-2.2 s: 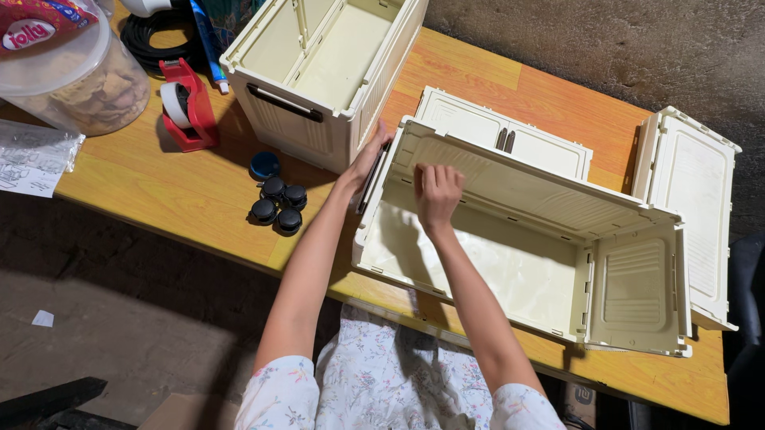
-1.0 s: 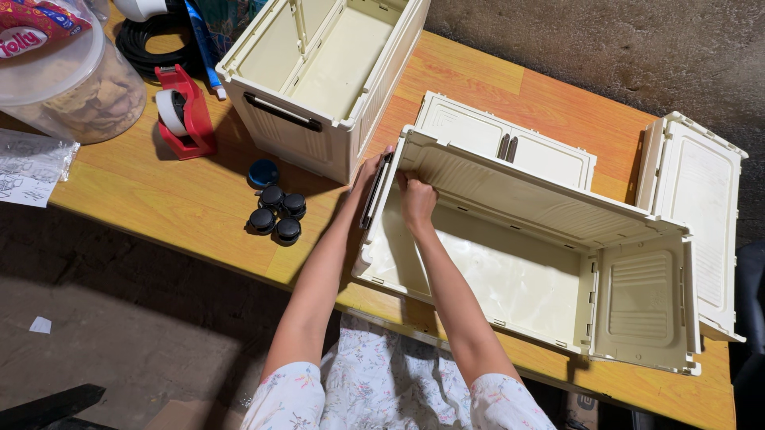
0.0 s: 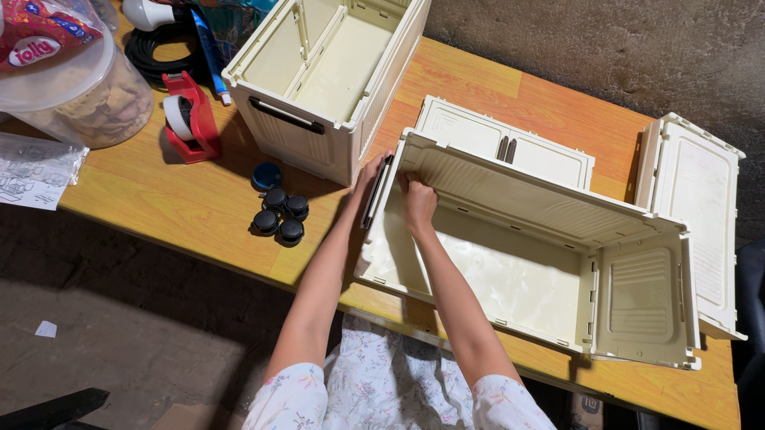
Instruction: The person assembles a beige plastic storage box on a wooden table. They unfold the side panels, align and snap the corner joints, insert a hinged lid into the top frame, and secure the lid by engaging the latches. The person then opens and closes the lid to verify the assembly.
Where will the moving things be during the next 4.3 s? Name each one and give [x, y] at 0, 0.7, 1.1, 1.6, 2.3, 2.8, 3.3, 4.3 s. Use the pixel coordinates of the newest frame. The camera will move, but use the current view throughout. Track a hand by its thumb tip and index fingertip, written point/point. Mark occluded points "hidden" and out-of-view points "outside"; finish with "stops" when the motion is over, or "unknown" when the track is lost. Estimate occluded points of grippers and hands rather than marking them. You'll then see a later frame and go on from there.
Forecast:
left hand: [388, 151]/[392, 163] [390, 154]/[393, 166] [388, 123]/[407, 143] [410, 134]/[414, 129] [400, 149]/[405, 124] [404, 151]/[405, 135] [394, 125]/[397, 113] [407, 145]/[400, 156]
right hand: [400, 173]/[406, 181] [405, 175]/[408, 185] [409, 177]/[414, 181] [428, 141]/[432, 126] [415, 144]/[417, 126] [410, 136]/[415, 135] [433, 146]/[438, 125] [443, 187]/[446, 167]

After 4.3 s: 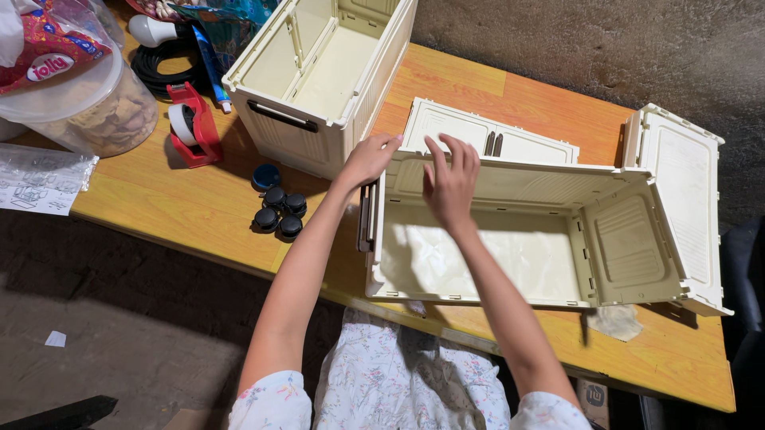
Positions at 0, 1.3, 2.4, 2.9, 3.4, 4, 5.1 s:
left hand: [399, 137]/[393, 150] [370, 162]/[380, 181] [389, 141]/[387, 147] [387, 143]/[384, 154] [388, 145]/[387, 149] [383, 163]/[378, 168] [457, 142]/[460, 139]
right hand: [433, 172]/[434, 152] [383, 203]/[382, 191] [404, 159]/[409, 138] [397, 153]/[402, 153] [394, 153]/[397, 143] [377, 215]/[376, 208] [580, 172]/[576, 167]

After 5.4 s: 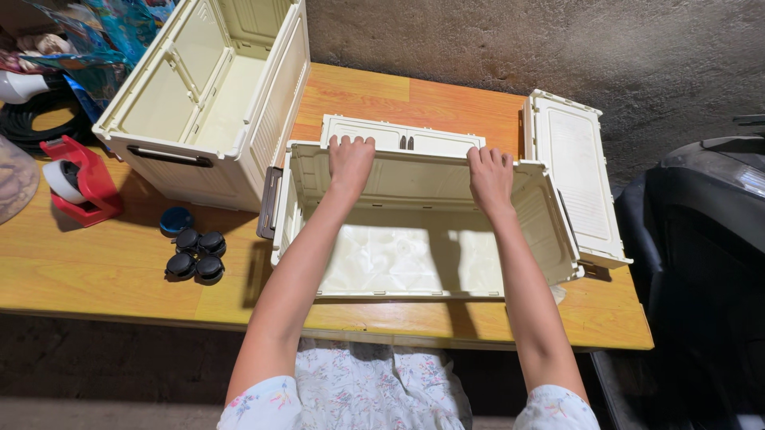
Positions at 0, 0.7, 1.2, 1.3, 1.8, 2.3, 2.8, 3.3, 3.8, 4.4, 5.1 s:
beige folding storage box: [418, 223] [418, 226] [405, 238] stops
beige double-door panel with brown handles: [406, 142] [406, 142] [406, 142] [406, 142] [406, 142] [405, 136] [438, 48] [473, 16] [490, 194] [453, 218] [473, 176]
left hand: [362, 151]/[365, 148] [383, 158]/[389, 158] [411, 116]/[405, 120] [405, 116]/[401, 117] [393, 113]/[395, 115] [394, 117]/[395, 116] [414, 42]/[418, 22] outside [460, 104]/[441, 110] [452, 140]/[441, 136] [405, 135]/[410, 144]
right hand: [478, 163]/[473, 158] [469, 167]/[471, 166] [445, 134]/[449, 136] [440, 130]/[444, 131] [411, 156]/[407, 143] [400, 146]/[401, 142] [433, 86]/[437, 72] [477, 56]/[501, 10] [501, 160]/[525, 133] [488, 186]/[505, 189] [505, 200]/[488, 210]

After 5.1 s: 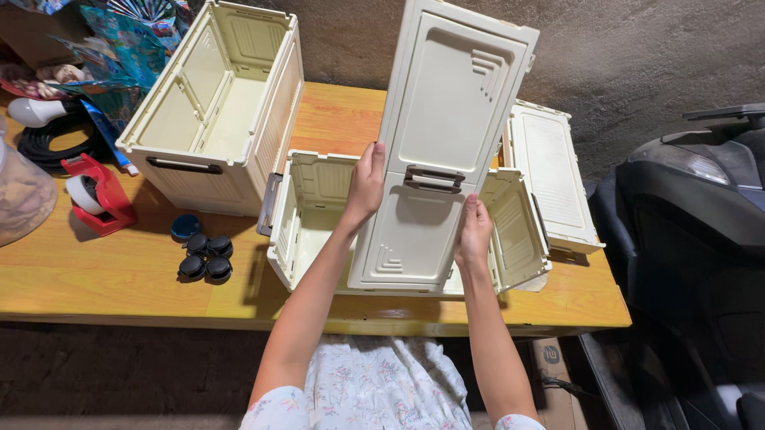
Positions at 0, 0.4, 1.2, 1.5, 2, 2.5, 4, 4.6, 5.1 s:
beige double-door panel with brown handles: [434, 173] [416, 182] [416, 225] [418, 209] [414, 234] [400, 246] [392, 237] stops
left hand: [378, 143]/[384, 152] [375, 135]/[375, 154] [424, 171]/[429, 177] [418, 165]/[405, 171] [414, 204]/[395, 188] [402, 221]/[387, 208] [377, 211]/[352, 213] [410, 236]/[395, 213] [401, 244]/[397, 229]
right hand: [474, 197]/[460, 208] [490, 197]/[464, 203] [433, 172]/[446, 166] [432, 159]/[460, 162] [439, 188]/[465, 200] [423, 206]/[444, 217] [410, 203]/[423, 212] [407, 224]/[417, 205] [412, 221]/[420, 206]

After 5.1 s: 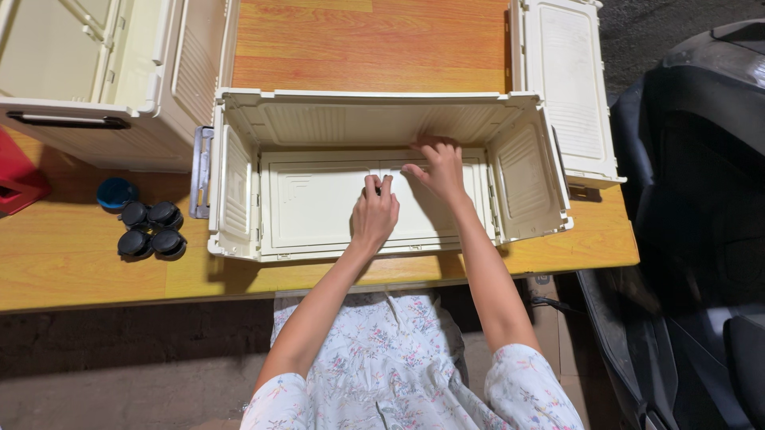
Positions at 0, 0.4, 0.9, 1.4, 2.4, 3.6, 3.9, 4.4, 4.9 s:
left hand: [392, 197]/[387, 179] [390, 195]/[386, 180] [392, 194]/[390, 181] [390, 196]/[385, 185] [275, 251]/[274, 234] [282, 263]/[277, 255] [329, 261]/[325, 251] [341, 262]/[342, 252] [366, 265]/[360, 255]
right hand: [404, 169]/[414, 148] [459, 222]/[455, 217] [466, 239]/[465, 231] [453, 240]/[452, 231] [323, 262]/[314, 250] [307, 265]/[287, 252] [358, 258]/[352, 250] [370, 261]/[358, 251] [390, 253]/[389, 245]

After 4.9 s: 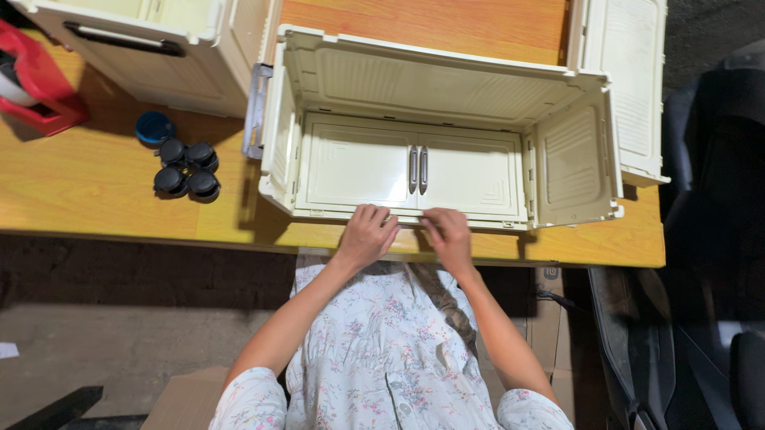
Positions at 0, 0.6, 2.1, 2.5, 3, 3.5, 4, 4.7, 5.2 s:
beige double-door panel with brown handles: [417, 170] [421, 168] [411, 164] [411, 163] [411, 164] [417, 166] [413, 168] [418, 167] [434, 173]
left hand: [397, 230]/[393, 220] [435, 228]/[441, 219] [488, 225]/[500, 214] [489, 227]/[499, 215] [479, 227]/[491, 213] [471, 224]/[489, 208] [448, 174]/[445, 156] [419, 142]/[421, 126] [461, 137]/[455, 105]
right hand: [423, 221]/[423, 213] [461, 231]/[458, 220] [509, 239]/[511, 217] [505, 238]/[510, 218] [494, 246]/[500, 217] [498, 217]/[504, 211] [466, 173]/[473, 165] [424, 149]/[429, 139] [443, 175]/[461, 154]

